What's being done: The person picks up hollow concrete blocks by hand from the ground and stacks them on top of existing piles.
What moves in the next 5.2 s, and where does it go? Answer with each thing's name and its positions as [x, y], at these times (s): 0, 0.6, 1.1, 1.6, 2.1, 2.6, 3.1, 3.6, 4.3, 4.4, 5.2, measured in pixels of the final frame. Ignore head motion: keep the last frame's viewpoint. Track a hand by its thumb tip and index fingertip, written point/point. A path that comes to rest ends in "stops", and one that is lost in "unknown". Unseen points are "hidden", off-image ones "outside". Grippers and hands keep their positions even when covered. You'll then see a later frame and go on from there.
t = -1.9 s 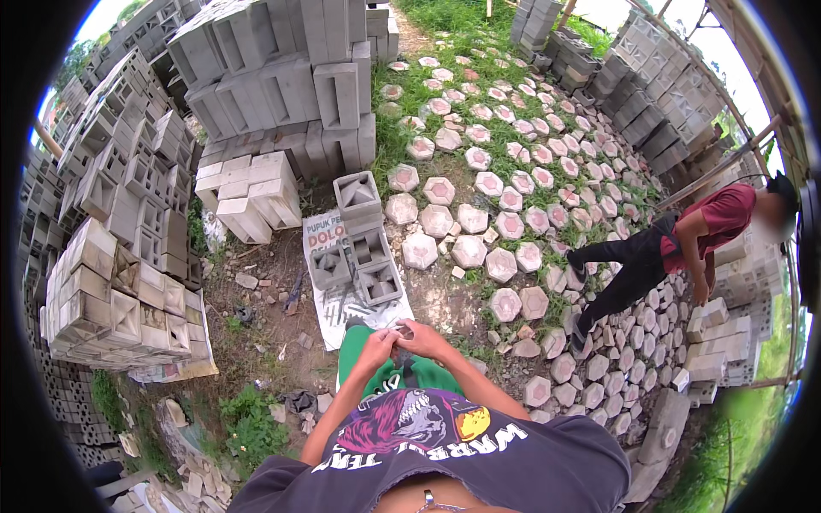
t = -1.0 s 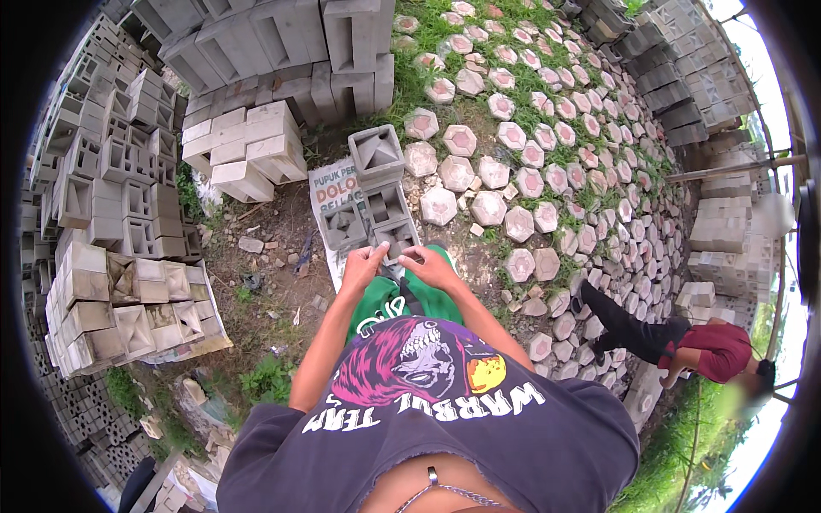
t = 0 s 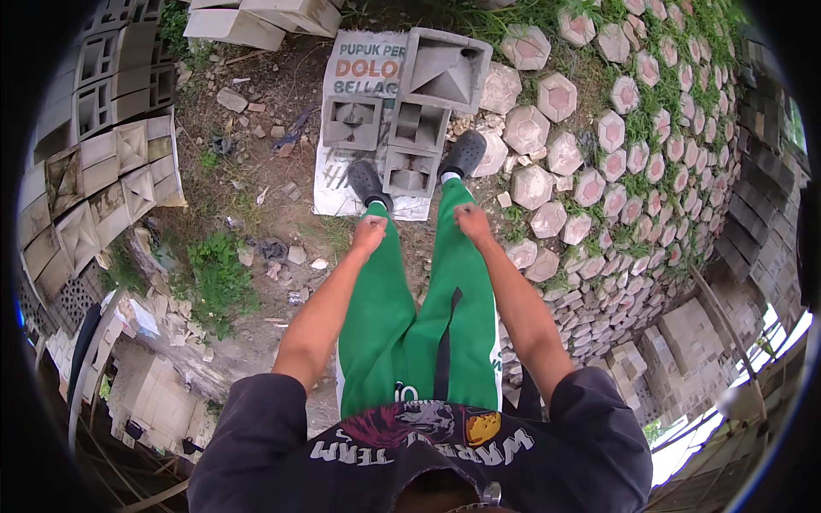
square gray concrete breeze block: [410, 172] [407, 175] [408, 175] [407, 176] [411, 189] [417, 251] [424, 295] [364, 287] [282, 288] [286, 301] [311, 372]
left hand: [385, 219]/[383, 222] [390, 181]/[377, 168] [391, 179]/[382, 171] [388, 182]/[380, 172] [386, 196]/[382, 184] [383, 272]/[366, 248] [300, 281]/[366, 258] [222, 306]/[300, 244] [211, 318]/[238, 271] [230, 338]/[250, 293] [323, 413]/[314, 385]
right hand: [457, 212]/[458, 216] [424, 186]/[442, 178] [421, 183]/[433, 174] [422, 186]/[428, 174] [425, 205]/[429, 190] [452, 274]/[466, 242] [475, 338]/[494, 290] [514, 315]/[428, 261] unknown

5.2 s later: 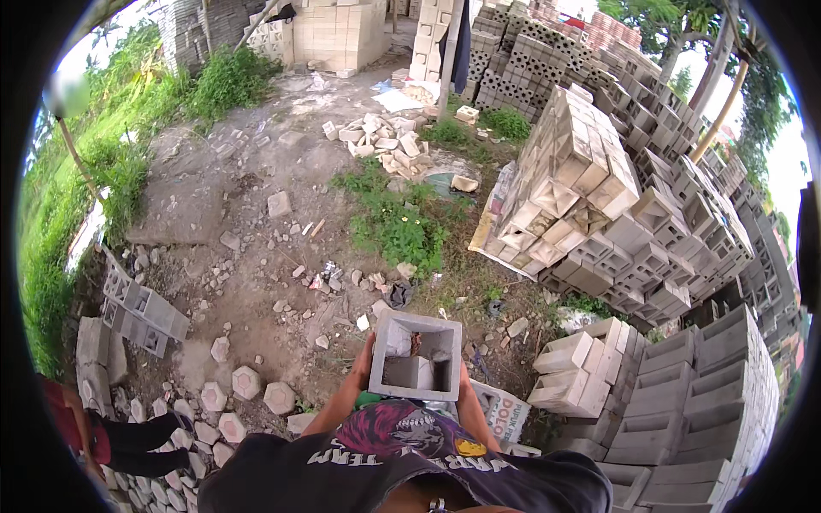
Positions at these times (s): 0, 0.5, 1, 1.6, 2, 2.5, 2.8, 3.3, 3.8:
square gray concrete breeze block: [416, 355] [325, 345] [276, 351] [248, 294] [221, 289] [187, 297] [175, 298] [157, 281] [144, 274]
left hand: [368, 333]/[393, 342] [282, 359]/[307, 360] [245, 383]/[263, 372] [223, 322]/[241, 316] [196, 313]/[213, 309] [163, 316]/[179, 316] [155, 318]/[169, 313] [141, 301]/[153, 298] [129, 292]/[141, 290]
right hand: [453, 349]/[436, 349] [353, 311]/[339, 324] [278, 307]/[276, 328] [252, 254]/[250, 275] [223, 256]/[222, 276] [192, 265]/[193, 284] [178, 267]/[180, 285] [159, 255]/[161, 271] [146, 249]/[146, 263]

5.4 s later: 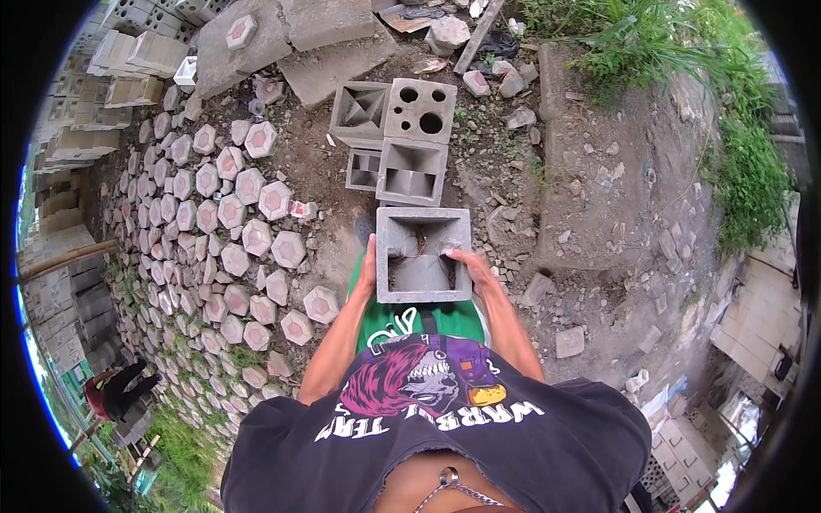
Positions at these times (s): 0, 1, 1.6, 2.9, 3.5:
square gray concrete breeze block: [423, 254] [419, 271] [412, 253] [406, 261] [402, 253]
left hand: [370, 235]/[396, 237] [390, 278]/[382, 262] [383, 266]/[374, 248] [371, 249]/[384, 251] [367, 241]/[380, 243]
right hand: [452, 251]/[444, 250] [438, 282]/[445, 274] [433, 266]/[435, 259] [433, 263]/[424, 262] [437, 252]/[422, 252]

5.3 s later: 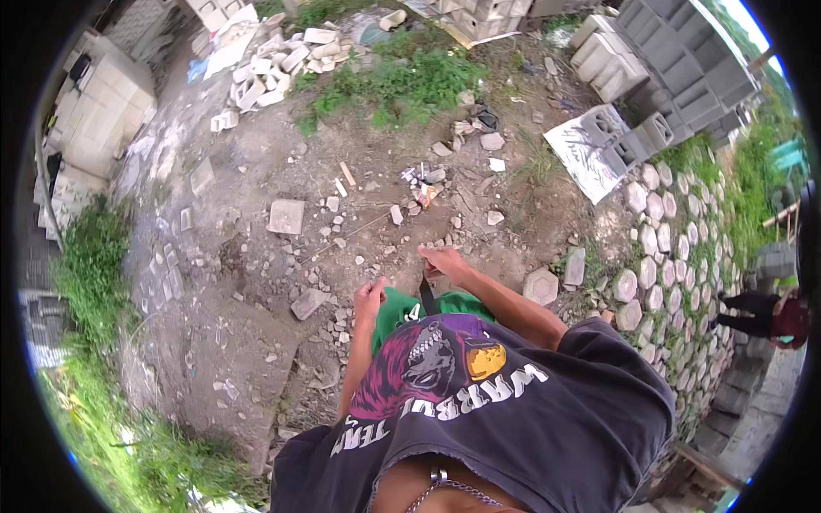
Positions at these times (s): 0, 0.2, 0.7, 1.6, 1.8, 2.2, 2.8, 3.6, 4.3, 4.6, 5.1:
left hand: [382, 280]/[380, 292] [403, 258]/[402, 273] [458, 175]/[456, 176] [584, 146]/[572, 153] [608, 137]/[599, 150] [623, 125]/[622, 142] [658, 125]/[653, 132] [644, 77]/[639, 82] [606, 77]/[600, 80] [593, 100]/[585, 100] [596, 132]/[588, 131]
right hand: [418, 249]/[426, 263] [453, 238]/[454, 254] [500, 196]/[497, 201] [605, 172]/[598, 173] [629, 167]/[622, 170] [637, 168]/[628, 171] [660, 154]/[655, 155] [669, 128]/[664, 130] [644, 124]/[640, 126] [617, 135]/[614, 139] [609, 145]/[610, 157]

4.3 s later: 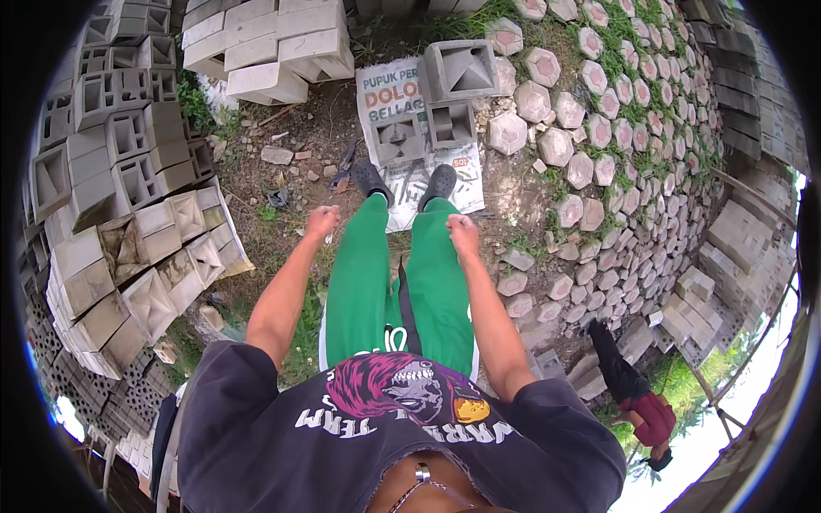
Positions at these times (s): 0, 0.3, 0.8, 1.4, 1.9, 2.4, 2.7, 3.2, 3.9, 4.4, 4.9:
square gray concrete breeze block: [400, 140] [400, 140] [397, 141] [398, 144] [397, 152] [438, 195] [460, 229] [453, 323] [470, 363] [476, 394] [507, 412]
left hand: [335, 206]/[338, 211] [353, 187]/[347, 191] [385, 143]/[377, 147] [384, 147]/[375, 150] [380, 159]/[371, 165] [400, 189]/[381, 186] [428, 205]/[404, 190] [458, 293]/[451, 268] [483, 346]/[488, 325] [494, 383]/[502, 368] [521, 401]/[528, 391]
right hand: [452, 219]/[449, 221] [427, 197]/[429, 200] [411, 137]/[425, 133] [413, 140]/[423, 137] [419, 150]/[426, 141] [467, 192]/[478, 171] [477, 240]/[492, 226] [447, 328]/[450, 323] [455, 361]/[459, 356] [455, 388]/[452, 384] [484, 407]/[477, 402]

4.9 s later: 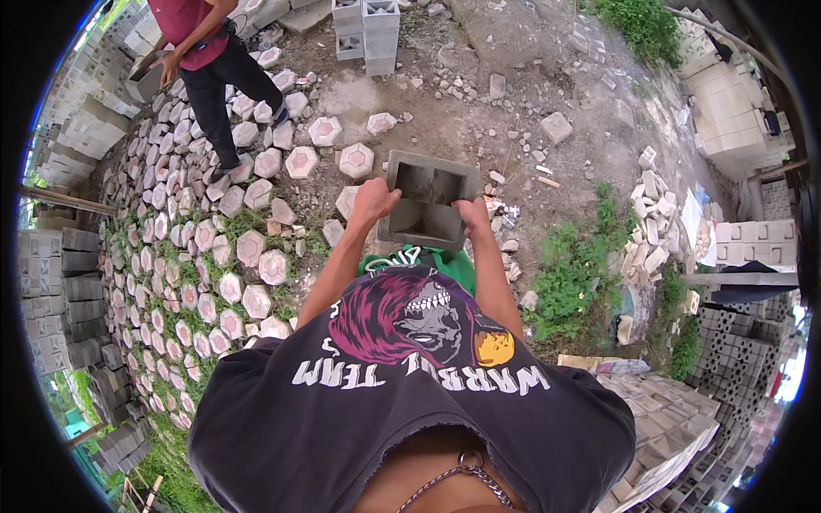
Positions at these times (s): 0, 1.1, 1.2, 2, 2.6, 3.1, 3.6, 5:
square gray concrete breeze block: [427, 199] [402, 64] [398, 56] [334, 9] [337, 37] [352, 50] [350, 47] [352, 42]
left hand: [399, 193]/[382, 196] [381, 60]/[371, 68] [378, 52]/[369, 59] [317, 7]/[308, 14] [324, 36]/[318, 41] [338, 51]/[334, 55] [340, 48]/[335, 53] [338, 36]/[345, 39]
right hand: [454, 201]/[460, 202] [420, 64]/[424, 69] [416, 57]/[420, 61] [349, 7]/[356, 9] [348, 35]/[355, 36] [358, 47]/[366, 49] [361, 43]/[367, 43] [366, 42]/[358, 50]

